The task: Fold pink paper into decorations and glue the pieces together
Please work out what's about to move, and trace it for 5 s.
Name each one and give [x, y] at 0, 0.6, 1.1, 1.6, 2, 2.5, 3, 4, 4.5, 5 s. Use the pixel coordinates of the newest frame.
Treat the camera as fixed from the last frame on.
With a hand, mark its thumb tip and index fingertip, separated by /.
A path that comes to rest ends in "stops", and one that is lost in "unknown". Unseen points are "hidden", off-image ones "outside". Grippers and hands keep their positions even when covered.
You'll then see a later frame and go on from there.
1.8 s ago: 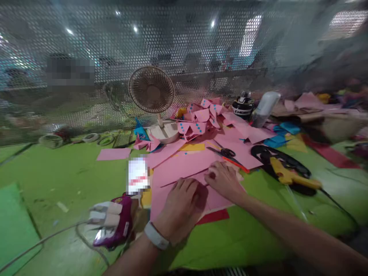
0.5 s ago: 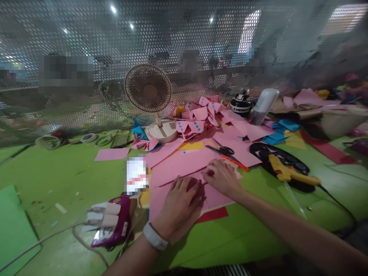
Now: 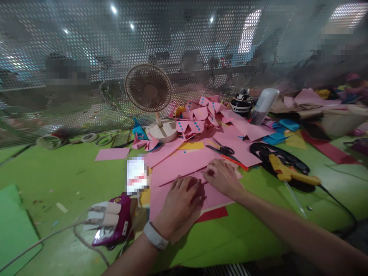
long folded pink paper piece: [194, 175] [194, 175] [194, 174] [194, 175] [195, 176] [196, 176] [199, 174] [205, 176] [202, 177] [198, 177]
left hand: [202, 198]/[204, 182] [202, 197]/[204, 184] [201, 197]/[203, 184] [205, 200]/[203, 189] [208, 203]/[202, 191] [209, 205]/[203, 190] [209, 204]/[206, 190] [208, 183]/[195, 195] [201, 182]/[189, 196] [196, 200]/[193, 177]
right hand: [206, 173]/[209, 176] [206, 173]/[209, 177] [205, 173]/[208, 176] [206, 174]/[208, 174] [209, 174]/[208, 173] [206, 185]/[212, 185] [217, 183]/[223, 179] [210, 186]/[218, 182] [209, 187]/[218, 183] [209, 194]/[220, 190]

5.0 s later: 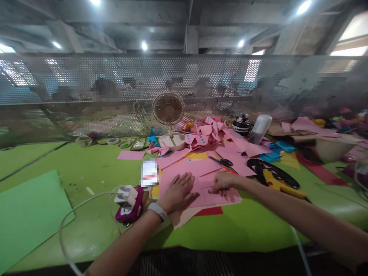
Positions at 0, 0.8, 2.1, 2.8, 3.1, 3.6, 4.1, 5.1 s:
left hand: [197, 196]/[197, 179] [193, 190]/[196, 179] [196, 197]/[201, 187] [192, 186]/[198, 182] [194, 191]/[199, 187] [200, 203]/[200, 186] stops
right hand: [209, 194]/[218, 192] [208, 194]/[204, 191] [202, 179]/[201, 181] stops

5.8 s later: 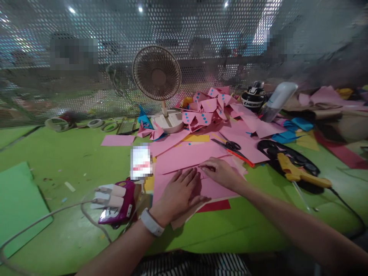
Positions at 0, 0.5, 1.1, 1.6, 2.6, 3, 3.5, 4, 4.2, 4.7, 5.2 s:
long folded pink paper piece: [198, 169] [199, 169] [198, 171] [195, 174] [192, 176] [195, 172] [188, 177] [188, 179] [190, 177] stops
left hand: [205, 199]/[201, 174] [207, 203]/[202, 174] [203, 213]/[201, 176] [196, 189]/[187, 184] [191, 191]/[176, 203] [189, 173]/[188, 165] [181, 182]/[181, 182] [189, 183]/[187, 186] [188, 180]/[193, 170] [188, 183]/[193, 170] [189, 185]/[193, 171]
right hand: [205, 168]/[199, 167] [203, 177]/[201, 167] [205, 179]/[200, 167] [207, 179]/[201, 168] [207, 179]/[201, 170] [213, 182]/[207, 178] [210, 183]/[197, 174] [206, 185]/[195, 178] [204, 182]/[195, 173] [209, 169]/[199, 166] [202, 172]/[197, 170]

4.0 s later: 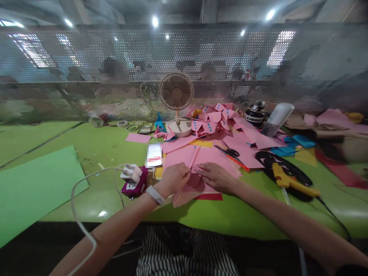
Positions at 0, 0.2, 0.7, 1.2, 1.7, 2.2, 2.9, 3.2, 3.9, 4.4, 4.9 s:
long folded pink paper piece: [190, 172] [192, 171] [191, 172] [193, 173] [196, 176] [201, 179] [201, 177] stops
left hand: [190, 174]/[188, 177] [190, 172]/[195, 166] [189, 175]/[195, 166] [190, 177]/[195, 167] [194, 181]/[196, 172] [200, 175]/[200, 175] [203, 183]/[200, 170] [203, 184]/[200, 170] [203, 183]/[199, 171] [200, 177]/[198, 172] [201, 177]/[200, 170]
right hand: [204, 179]/[195, 172] [203, 176]/[196, 168] [208, 167]/[200, 163] [202, 168]/[198, 167] [201, 165]/[200, 166] [202, 162]/[203, 163] [202, 161]/[205, 162] [204, 160]/[205, 161] [206, 161]/[206, 161] [206, 161]/[203, 158] [203, 165]/[205, 157]

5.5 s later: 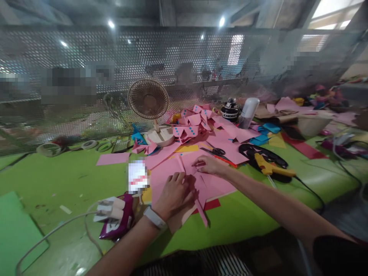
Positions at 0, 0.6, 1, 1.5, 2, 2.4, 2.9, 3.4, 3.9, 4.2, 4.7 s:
left hand: [195, 191]/[194, 181] [190, 172]/[184, 181] [197, 177]/[188, 181] [196, 180]/[186, 181] [193, 172]/[188, 178] [190, 188]/[191, 184] [189, 184]/[189, 179] [192, 197]/[192, 191] [192, 198]/[193, 188] [195, 196]/[194, 185] [199, 194]/[197, 183]
right hand: [199, 170]/[193, 166] [197, 171]/[194, 167] [197, 171]/[194, 167] [198, 170]/[194, 167] [197, 170]/[193, 167] [200, 181]/[201, 175] [200, 183]/[200, 179] [199, 182]/[202, 178] [205, 186]/[200, 188] [205, 188]/[201, 190] [205, 186]/[200, 187]

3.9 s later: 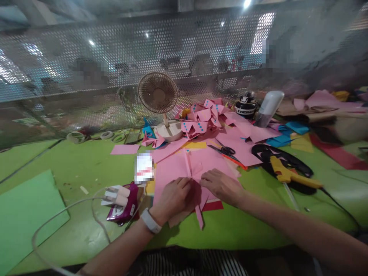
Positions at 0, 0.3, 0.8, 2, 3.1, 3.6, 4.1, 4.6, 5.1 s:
left hand: [192, 195]/[195, 186] [196, 194]/[197, 183] [201, 193]/[200, 181] [202, 199]/[203, 177] [203, 199]/[203, 178] [202, 197]/[203, 184] [201, 197]/[199, 191] [197, 191]/[195, 185] [201, 192]/[197, 182]
right hand: [207, 185]/[203, 186] [207, 187]/[204, 189] [208, 185]/[203, 185] [210, 181]/[203, 181] [211, 186]/[206, 185] [209, 191]/[206, 188] [208, 191]/[200, 178] stops

